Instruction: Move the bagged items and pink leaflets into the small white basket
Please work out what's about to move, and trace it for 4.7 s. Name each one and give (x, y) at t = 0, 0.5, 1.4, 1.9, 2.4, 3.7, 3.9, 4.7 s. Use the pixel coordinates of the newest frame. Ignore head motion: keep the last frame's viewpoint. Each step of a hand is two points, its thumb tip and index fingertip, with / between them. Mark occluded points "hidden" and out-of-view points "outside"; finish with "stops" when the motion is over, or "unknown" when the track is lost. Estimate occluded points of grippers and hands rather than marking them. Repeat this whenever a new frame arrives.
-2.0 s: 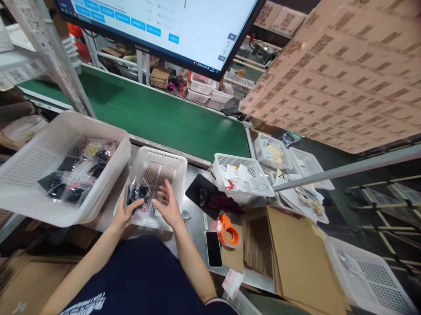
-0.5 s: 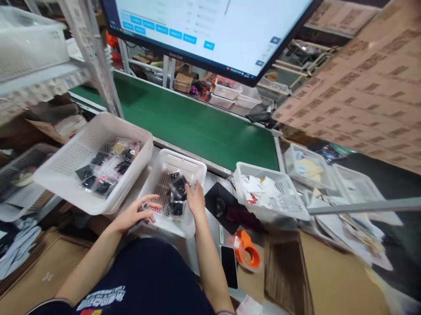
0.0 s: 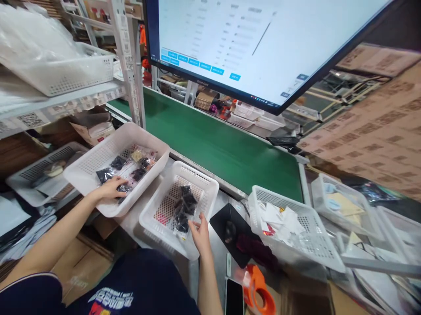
handful of black parts in clear bags: (125, 186) (119, 179) (152, 200) (183, 210) (181, 217) stops
bagged gold and dark parts: (141, 157) (141, 157) (141, 157) (141, 157) hidden (173, 217) (173, 209) (187, 201)
left hand: (127, 194)/(127, 185) (121, 179)/(116, 178) (154, 194)/(149, 194) (163, 195)/(164, 172) unknown
right hand: (189, 219)/(198, 212) (185, 219)/(190, 209) (190, 206)/(197, 202) (184, 212)/(193, 203) (198, 232)/(213, 225) (170, 216)/(181, 199) (171, 216)/(183, 202) (196, 232)/(210, 223)

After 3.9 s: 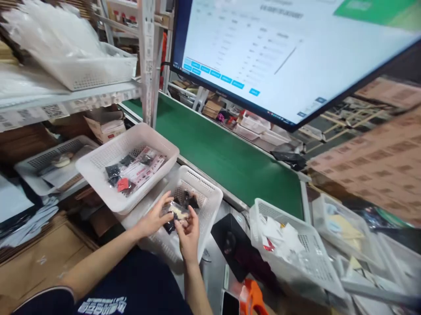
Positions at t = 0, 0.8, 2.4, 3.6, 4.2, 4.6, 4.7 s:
bagged gold and dark parts: (178, 213) (191, 206) (191, 206) (191, 206) hidden hidden hidden
bagged flat black squares: (113, 172) (116, 165) (172, 207) stops
pink leaflets: (145, 164) (145, 164) (145, 164) (147, 157) (194, 205) (222, 231) (223, 233)
bagged bright green part: hidden hidden hidden (123, 170) (123, 170) (129, 179) (129, 178)
left hand: (172, 208)/(171, 190) (119, 172)/(121, 158) unknown
right hand: (178, 220)/(189, 206) (199, 238)/(213, 230) (201, 247)/(213, 239) (195, 237)/(203, 228) (191, 209)/(199, 203) (219, 233)/(229, 231) (219, 236)/(230, 233)

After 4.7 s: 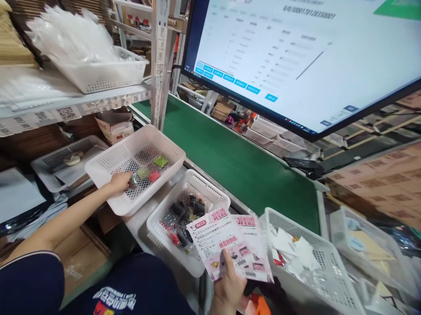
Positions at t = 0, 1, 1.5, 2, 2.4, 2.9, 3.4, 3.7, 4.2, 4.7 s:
pink leaflets: (230, 245) hidden hidden (235, 259) (203, 226) (233, 237) (189, 210) stops
bagged bright green part: (134, 181) (199, 214) (199, 214) (199, 214) hidden hidden hidden hidden hidden hidden
bagged pinkish-red part: (155, 176) (153, 181) (202, 228) (202, 228) hidden hidden hidden hidden hidden hidden
bagged lime green part: (160, 161) (160, 161) (160, 161) (162, 157) (189, 202) (176, 203) hidden hidden hidden hidden
left hand: (127, 185)/(130, 180) (155, 181)/(155, 185) (186, 205)/(191, 198) (159, 161)/(157, 161) (179, 207)/(185, 194) (181, 240)/(194, 227) (187, 239)/(191, 227) (192, 253)/(193, 251) (194, 236)/(201, 224) (174, 233)/(178, 229)

